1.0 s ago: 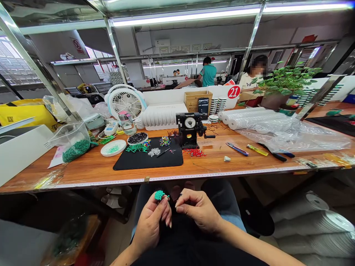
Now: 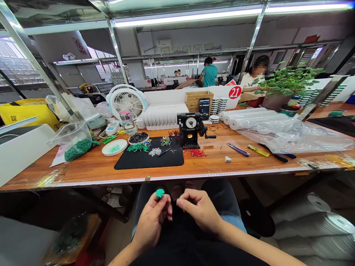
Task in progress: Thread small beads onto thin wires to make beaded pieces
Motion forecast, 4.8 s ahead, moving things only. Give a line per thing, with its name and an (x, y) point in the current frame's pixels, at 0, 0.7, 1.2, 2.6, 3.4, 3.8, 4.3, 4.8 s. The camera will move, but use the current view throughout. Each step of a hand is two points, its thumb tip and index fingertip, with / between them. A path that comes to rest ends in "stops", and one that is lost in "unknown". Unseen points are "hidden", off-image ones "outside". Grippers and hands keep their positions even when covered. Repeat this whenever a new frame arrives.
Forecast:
green beaded piece: (160, 193) (169, 196) (168, 197) (160, 195) (143, 184) (173, 195) (170, 196) (164, 195)
left hand: (166, 194)/(166, 198) (176, 200)/(176, 206) (175, 200)/(175, 207) (168, 199)/(167, 205) (156, 186)/(157, 185) (181, 201)/(182, 203) (177, 200)/(176, 204) (172, 197)/(171, 204)
right hand: (180, 204)/(180, 210) (177, 197)/(175, 202) (176, 198)/(174, 202) (178, 204)/(175, 206) (180, 220)/(187, 224) (178, 197)/(177, 202) (178, 196)/(176, 201) (179, 198)/(178, 198)

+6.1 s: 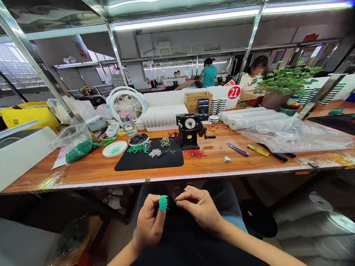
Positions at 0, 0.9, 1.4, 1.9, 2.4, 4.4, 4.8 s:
green beaded piece: hidden (163, 207) (141, 188) (164, 193) (160, 202) hidden (118, 129)
right hand: (177, 202)/(176, 202) (181, 202)/(181, 204) (212, 171)/(207, 168) (178, 218)/(180, 225) (173, 211)/(178, 220) (184, 209)/(184, 212) (178, 197)/(179, 201)

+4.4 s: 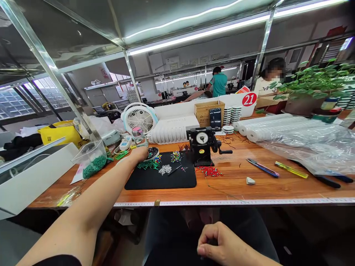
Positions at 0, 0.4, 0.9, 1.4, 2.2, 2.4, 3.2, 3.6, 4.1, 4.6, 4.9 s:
green beaded piece: hidden (130, 145) (159, 218) (160, 223) (162, 223) (161, 227) (165, 237) (174, 251) (160, 224) (174, 227) (173, 227)
left hand: (150, 150)/(148, 149) (138, 143)/(140, 144) (173, 214)/(178, 215) (171, 215)/(180, 221) (173, 216)/(181, 224) (175, 219)/(181, 223) (178, 224)/(182, 221) (178, 230)/(182, 226) (177, 221)/(180, 225) (183, 234)/(179, 238) (182, 231)/(179, 238)
right hand: (201, 249)/(200, 253) (192, 231)/(193, 236) (188, 227)/(190, 236) (183, 235)/(185, 246) (183, 235)/(184, 245) (182, 229)/(181, 243) (184, 227)/(187, 245) (185, 227)/(190, 244) (184, 233)/(186, 240) (185, 225)/(184, 232) (186, 225)/(184, 232)

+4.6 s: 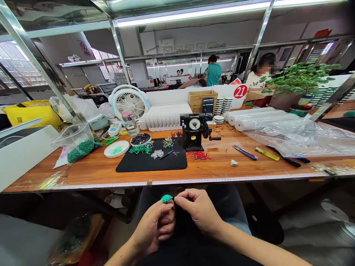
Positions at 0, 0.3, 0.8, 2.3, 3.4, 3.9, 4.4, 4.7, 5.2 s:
green beaded piece: (166, 198) (165, 199) (165, 198) (122, 160) (116, 159) stops
blue-handled snips: (245, 153) (245, 153) (245, 153) (245, 153) (245, 153) (245, 153) (238, 146) (238, 147) (196, 172)
thin wire with green and black beads: hidden hidden hidden hidden hidden (204, 164) (217, 170) stops
left hand: (173, 205)/(170, 209) (172, 203)/(170, 209) (172, 200)/(170, 206) (123, 164)/(121, 165) (154, 181)/(152, 183) unknown
right hand: (175, 199)/(174, 205) (176, 199)/(174, 204) (175, 199)/(175, 207) (176, 209)/(184, 216) (196, 210)/(190, 213) (209, 166)/(206, 171) (248, 147)/(246, 148) (247, 150)/(246, 153) (200, 172)/(199, 187)

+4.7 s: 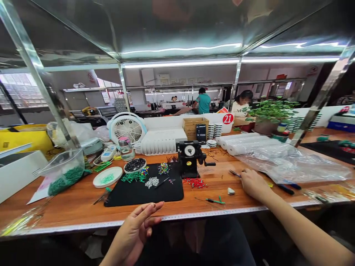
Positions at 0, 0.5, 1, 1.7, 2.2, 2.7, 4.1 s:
blue-handled snips: (235, 174) (196, 205) (176, 220) (236, 174) (244, 180) stops
left hand: (156, 206)/(156, 205) (157, 209)/(157, 214) (162, 214)/(159, 221) (158, 213)/(155, 219) (142, 191)/(144, 196) (110, 166)/(109, 166) (186, 247)/(185, 261)
right hand: (244, 177)/(243, 180) (200, 205)/(200, 224) (179, 214)/(181, 238) (234, 171)/(236, 174) (182, 204)/(186, 211) (185, 205)/(189, 213) (192, 240)/(184, 240)

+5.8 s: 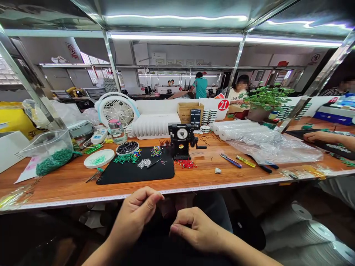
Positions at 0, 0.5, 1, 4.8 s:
thin wire with green and black beads: (188, 190) (202, 171) (207, 178) (207, 178)
left hand: (159, 195)/(161, 203) (157, 191)/(154, 201) (172, 198)/(167, 211) (167, 144)/(163, 145)
right hand: (172, 230)/(174, 242) (199, 176)/(199, 180) (174, 203)/(171, 210) (179, 183)/(180, 188)

